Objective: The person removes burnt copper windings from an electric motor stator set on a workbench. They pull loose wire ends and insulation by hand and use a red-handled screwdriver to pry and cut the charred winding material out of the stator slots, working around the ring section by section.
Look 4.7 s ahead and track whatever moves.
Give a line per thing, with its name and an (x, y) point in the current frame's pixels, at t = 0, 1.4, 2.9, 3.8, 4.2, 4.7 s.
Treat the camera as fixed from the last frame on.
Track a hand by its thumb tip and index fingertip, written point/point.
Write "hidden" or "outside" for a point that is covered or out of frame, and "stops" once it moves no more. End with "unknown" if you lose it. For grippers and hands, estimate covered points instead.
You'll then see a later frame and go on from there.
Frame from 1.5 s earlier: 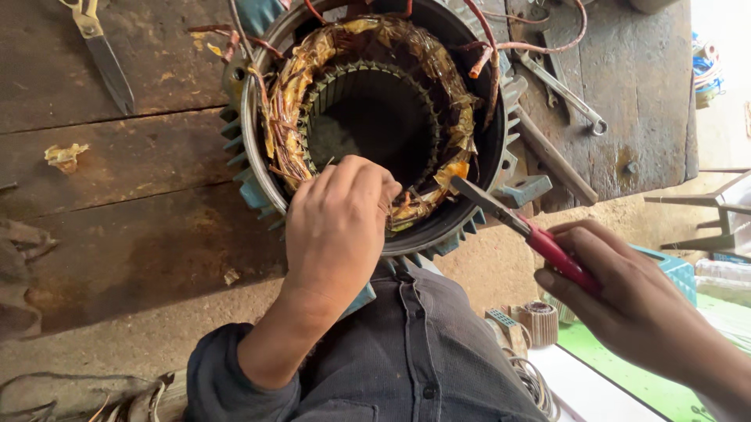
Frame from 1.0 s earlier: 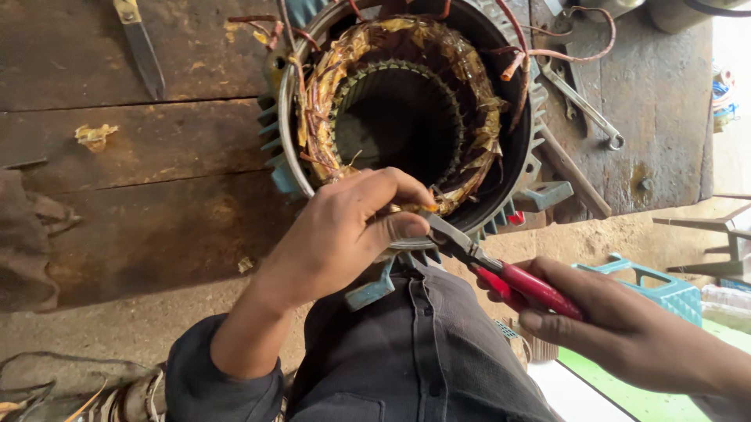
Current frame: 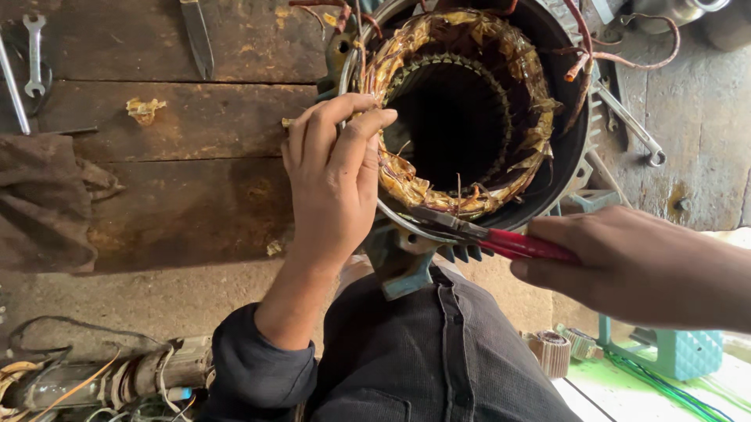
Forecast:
red-handled pliers: (483, 237) (483, 240) (563, 198) (590, 182) stops
long red-handled screwdriver: (553, 222) (553, 222) (553, 222) (556, 181) (641, 221) (646, 243)
left hand: (375, 134)/(388, 113) (368, 146)/(386, 125) (432, 205)/(442, 193) (457, 172)/(440, 178) (452, 161)/(428, 172) (464, 182)/(451, 171)
right hand: (524, 270)/(561, 281) (503, 288)/(498, 292) (541, 211)/(555, 212) (548, 198)/(538, 189) (645, 265)/(642, 222) (699, 287)/(670, 247)

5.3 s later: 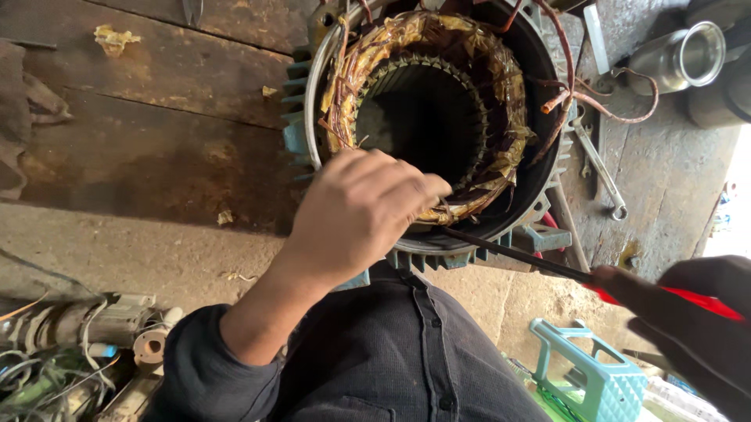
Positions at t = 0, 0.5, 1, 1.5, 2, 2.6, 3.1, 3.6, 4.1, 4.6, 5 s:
long red-handled screwdriver: (581, 278) outside (450, 311) (602, 271) (611, 308) (559, 305) (596, 319) (558, 290) (568, 270) (554, 277) (604, 319)
left hand: (437, 195)/(446, 182) (446, 240)/(465, 234) (425, 255)/(439, 200) (429, 218)/(448, 196) (449, 227)/(461, 197) (439, 216)/(466, 195) (441, 221)/(476, 215) (472, 207)/(486, 181) (506, 203)/(450, 204) (502, 189)/(464, 190) (483, 215)/(471, 206)
right hand: (619, 339)/(621, 301) (482, 345)/(493, 288) (410, 307)/(430, 302) outside outside (610, 390)/(619, 338) (647, 389)/(658, 331) (587, 354)/(581, 293) (589, 323)/(585, 271) (564, 330)/(568, 283) (617, 372)/(629, 321)

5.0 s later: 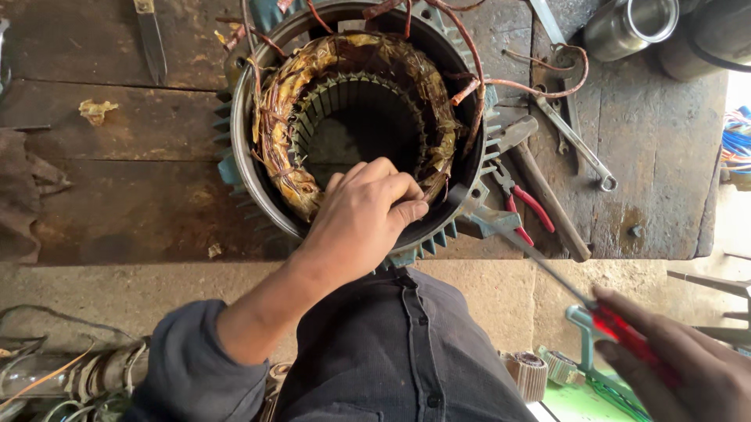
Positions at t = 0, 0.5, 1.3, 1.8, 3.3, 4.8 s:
long red-handled screwdriver: (575, 293) (563, 264) (570, 258) (563, 247) (535, 278) (516, 285)
left hand: (427, 210)/(417, 203) (418, 203)/(404, 204) (404, 230)/(394, 230) (401, 257)/(390, 230) (409, 195)/(413, 193) (398, 205)/(405, 194)
right hand: (601, 346)/(604, 292) (577, 326)/(592, 283) (587, 311)/(600, 272) (582, 299)/(594, 256) (591, 331)/(567, 284) (556, 333)/(549, 292)

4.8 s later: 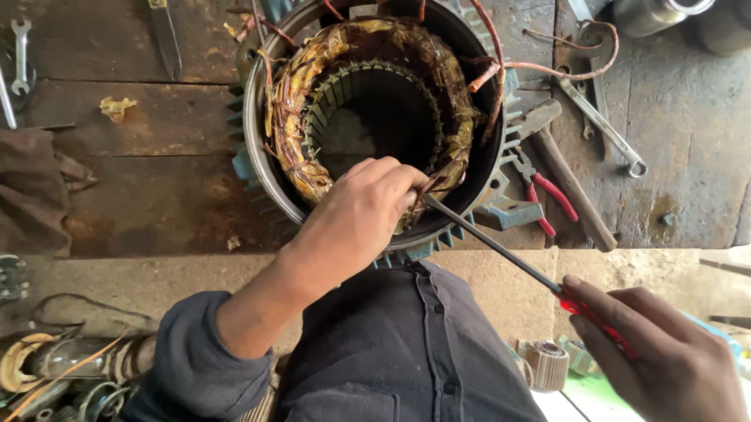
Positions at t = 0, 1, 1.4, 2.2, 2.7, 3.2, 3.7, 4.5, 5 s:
long red-handled screwdriver: (537, 277) (568, 282) (534, 283) (528, 253) (501, 198) (496, 185) (501, 188) (503, 254) (505, 263)
left hand: (413, 196)/(420, 184) (404, 152)/(385, 171) (405, 127)/(376, 153) (367, 158)/(363, 133) (467, 145)/(418, 161) (419, 103)/(414, 162) (417, 158)/(416, 174) (434, 171)/(427, 184) (425, 167)/(428, 190)
right hand: (580, 326)/(573, 284) (597, 336)/(606, 306) (562, 331)/(571, 301) (516, 243)/(523, 214) (478, 188)/(497, 162) (487, 172)/(502, 152) (489, 184)/(499, 163) (523, 340)/(527, 281) (533, 356)/(535, 289)

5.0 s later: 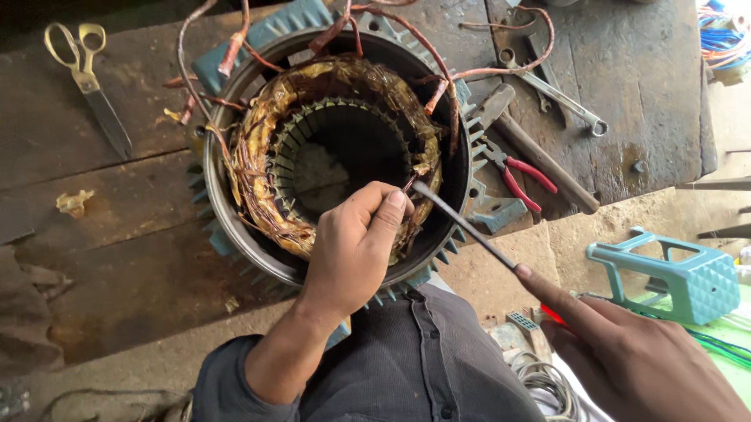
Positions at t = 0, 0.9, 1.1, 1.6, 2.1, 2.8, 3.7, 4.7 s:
long red-handled screwdriver: (499, 256) (463, 249) (495, 279) (554, 211) (548, 202) (543, 200) (463, 269) (470, 291)
left hand: (399, 193)/(407, 211) (411, 205)/(409, 228) (405, 202)/(395, 221) (412, 162)/(406, 159) (397, 163)/(397, 143) (363, 145)/(350, 129) (291, 276)/(260, 259) (360, 290)/(247, 245)
right hand: (549, 340)/(534, 274) (480, 296)/(482, 263) (533, 342)/(527, 299) (570, 275)/(582, 233) (561, 254)/(568, 217) (566, 251)/(567, 214) (531, 308)/(496, 276) (542, 335)/(497, 304)

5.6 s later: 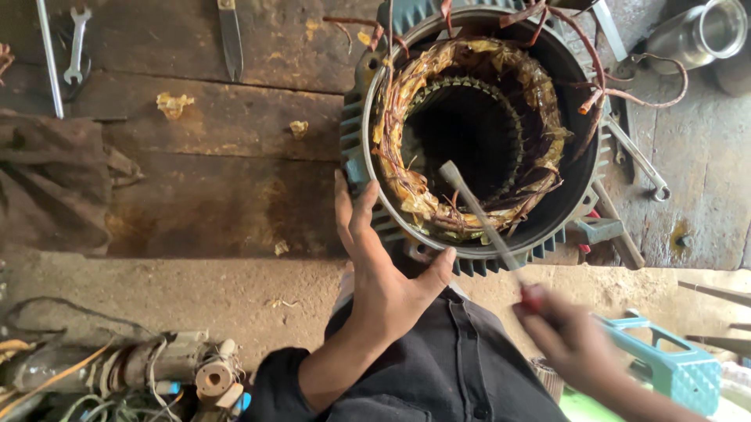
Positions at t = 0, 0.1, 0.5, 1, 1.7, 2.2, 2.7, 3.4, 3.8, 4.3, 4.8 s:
long red-handled screwdriver: (499, 246) (456, 259) (555, 236) (546, 281) (529, 285) (520, 275) (516, 280) (550, 272) (534, 285) (546, 292) (505, 288)
left hand: (448, 252)/(365, 185) (443, 250)/(360, 184) (443, 241)/(437, 195) (433, 211)/(414, 198) (423, 218)/(411, 198) (431, 205)/(415, 194) (423, 188)/(423, 190) (446, 208)/(412, 201) (444, 192)/(418, 198) (472, 142)/(483, 134) (327, 164)/(314, 165)
right hand: (517, 311)/(516, 298) (489, 316)/(492, 303) (574, 318)/(581, 287) (546, 349)/(550, 323) (544, 342)/(557, 315) (540, 336)/(548, 307) (563, 326)/(553, 283) (606, 323)/(590, 281) (590, 329)/(570, 288) (596, 339)/(591, 298) (547, 344)/(538, 300)

